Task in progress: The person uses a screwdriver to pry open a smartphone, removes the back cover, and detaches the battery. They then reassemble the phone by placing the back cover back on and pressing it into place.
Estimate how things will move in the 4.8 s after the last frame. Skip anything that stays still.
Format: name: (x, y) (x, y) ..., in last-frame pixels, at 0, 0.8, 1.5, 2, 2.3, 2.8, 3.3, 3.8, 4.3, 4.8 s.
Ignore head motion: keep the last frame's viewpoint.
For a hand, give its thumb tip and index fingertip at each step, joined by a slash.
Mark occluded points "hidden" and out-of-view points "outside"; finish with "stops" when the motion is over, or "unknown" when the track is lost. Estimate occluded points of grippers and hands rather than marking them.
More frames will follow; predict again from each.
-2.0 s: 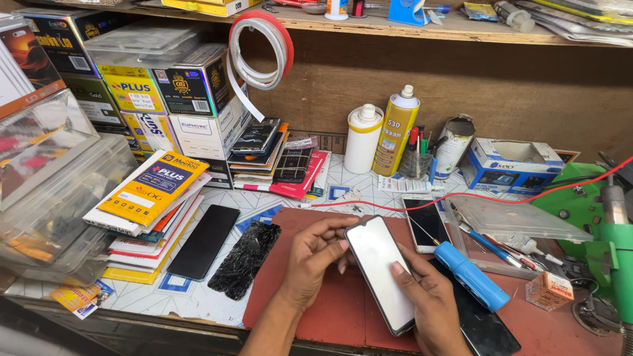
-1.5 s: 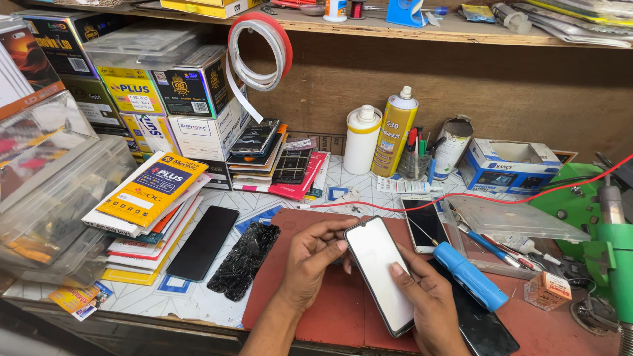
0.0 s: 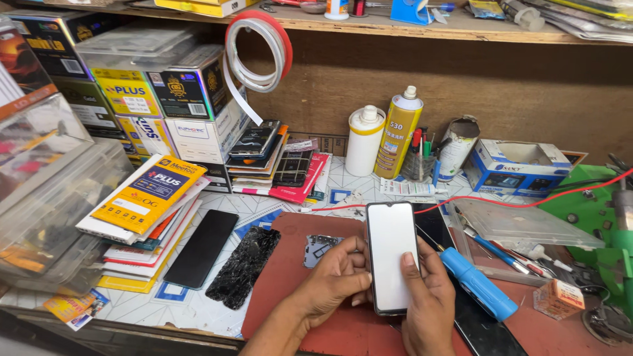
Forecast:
smartphone with white screen and exposed back: (394, 257) (399, 249) (398, 253) (404, 253) (406, 252) (409, 253) (411, 254) stops
left hand: (373, 277)/(373, 258) (377, 297)/(384, 277) (358, 271)/(375, 244) (358, 257)/(377, 235) (359, 255)/(377, 234) (358, 252)/(376, 234) (357, 251)/(375, 236) (352, 250)/(374, 234) (363, 261)/(377, 234) (360, 253)/(380, 252)
right hand: (407, 255)/(405, 234) (416, 251)/(402, 243) (407, 253)/(396, 252) (405, 250)/(392, 251) (404, 251)/(390, 252) (403, 251)/(382, 254) (402, 253)/(382, 256) (400, 253)/(380, 256) (402, 254)/(386, 256) (401, 256)/(389, 255)

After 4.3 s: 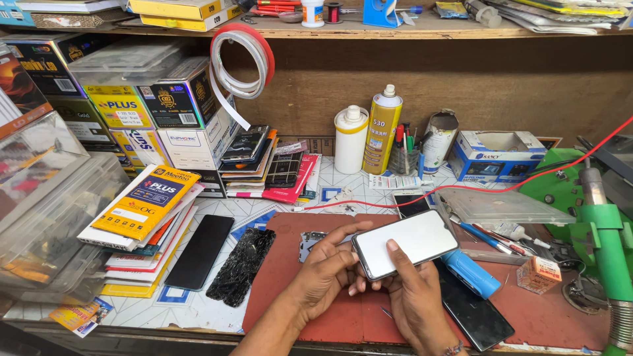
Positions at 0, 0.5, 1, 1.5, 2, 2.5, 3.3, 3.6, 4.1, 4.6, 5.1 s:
smartphone with white screen and exposed back: (405, 244) (406, 246) (406, 245) (387, 243) (390, 241) (391, 240) (371, 242) (372, 242) (363, 242) (361, 237) (359, 234)
left hand: (357, 254)/(369, 227) (353, 246)/(373, 245) (359, 262)/(372, 244) (334, 246)/(352, 238) (339, 249)/(356, 238) (343, 247)/(358, 228) (321, 231)/(332, 208) (323, 232)/(333, 209) (326, 234)/(323, 208) (342, 240)/(322, 200) (348, 243)/(304, 198)
right hand: (394, 245)/(379, 248) (392, 247)/(381, 248) (393, 246)/(384, 251) (408, 240)/(391, 246) (411, 240)/(393, 244) (410, 239)/(392, 243) (403, 246)/(386, 250) (403, 246)/(386, 249) (390, 249)/(374, 254) (383, 247)/(364, 251) (380, 246)/(360, 248)

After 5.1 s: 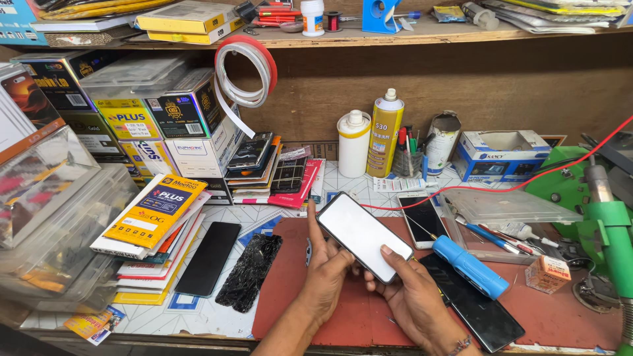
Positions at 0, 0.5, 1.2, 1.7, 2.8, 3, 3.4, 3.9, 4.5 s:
smartphone with white screen and exposed back: (365, 237) (373, 231) (372, 231) (375, 227) (354, 247) stops
left hand: (354, 246)/(309, 203) (363, 254)/(373, 249) (362, 252)/(372, 246) (371, 266)/(371, 236) (343, 243)/(335, 236) (343, 242)/(336, 233) stops
right hand: (386, 249)/(366, 252) (383, 252)/(372, 251) (384, 252)/(373, 252) (386, 251)/(375, 249) (415, 233)/(402, 289) stops

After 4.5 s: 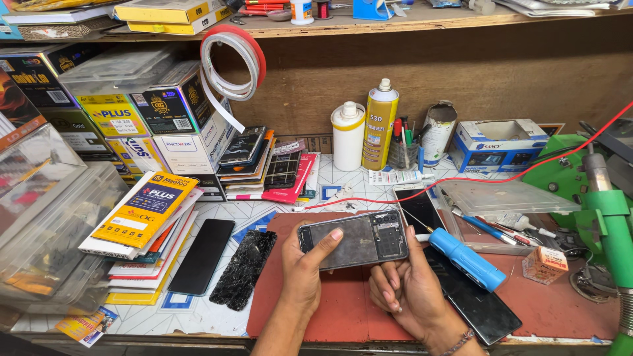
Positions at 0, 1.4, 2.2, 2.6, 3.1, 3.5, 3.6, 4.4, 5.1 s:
smartphone with white screen and exposed back: (353, 240) (352, 235) (339, 227) (344, 229) (360, 240) (369, 260) (366, 260) (358, 264) (360, 268)
left hand: (337, 233)/(331, 223) (351, 254)/(348, 250) (357, 249)/(327, 197) (364, 256)/(328, 198) (364, 282)/(354, 207) (360, 304)/(362, 226) (355, 306)/(358, 228) (350, 307)/(350, 227) (350, 311)/(358, 235)
right hand: (415, 229)/(401, 282) (353, 277)/(360, 242) (353, 288)/(356, 245) (364, 290)/(362, 248) (382, 265)/(385, 232) (396, 260)/(404, 224) (396, 265)/(402, 225) (381, 271)/(389, 228) (396, 264)/(400, 240)

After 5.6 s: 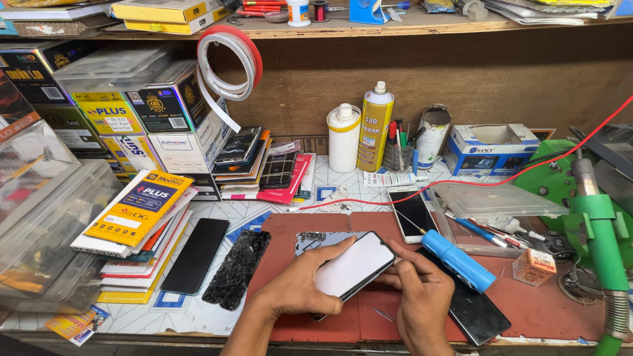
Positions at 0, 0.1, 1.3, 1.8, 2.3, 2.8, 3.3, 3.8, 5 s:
smartphone with white screen and exposed back: (351, 270) (351, 270) (331, 266) (323, 249) (329, 270) (330, 272) (330, 274) (328, 275) (307, 280)
left hand: (336, 307)/(352, 238) (336, 307)/(353, 237) (317, 309)/(341, 226) (305, 265)/(330, 232) (316, 309)/(327, 245) (336, 303)/(328, 248) (341, 302)/(324, 247) (336, 304)/(324, 251) (290, 254)/(332, 278)
right hand: (400, 257)/(391, 244) (399, 257)/(391, 244) (382, 267)/(377, 243) (378, 268)/(374, 253) (379, 271)/(373, 242) (375, 272)/(370, 248) (379, 269)/(369, 255) (380, 264)/(369, 255) (374, 259)/(368, 262)

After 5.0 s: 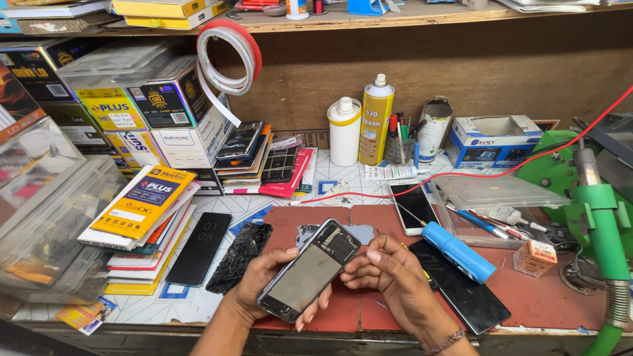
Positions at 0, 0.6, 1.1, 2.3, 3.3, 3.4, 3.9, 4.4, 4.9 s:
smartphone with white screen and exposed back: (309, 272) (309, 272) (329, 268) (336, 263) (333, 264) (334, 264) (334, 264) (335, 269) (331, 255)
left hand: (292, 247)/(333, 271) (293, 245)/(336, 276) (332, 291)/(334, 247) (357, 283)/(331, 244) (355, 291)/(328, 243) (356, 290)/(328, 243) (353, 291)/(328, 244) (352, 299)/(332, 248) (351, 274)/(336, 243)
right hand: (375, 252)/(370, 254) (372, 254)/(368, 257) (374, 252)/(359, 241) (373, 268)/(367, 260) (368, 270)/(363, 267) (368, 269)/(361, 266) (366, 265)/(371, 252) (366, 275)/(354, 241) (377, 256)/(361, 229)

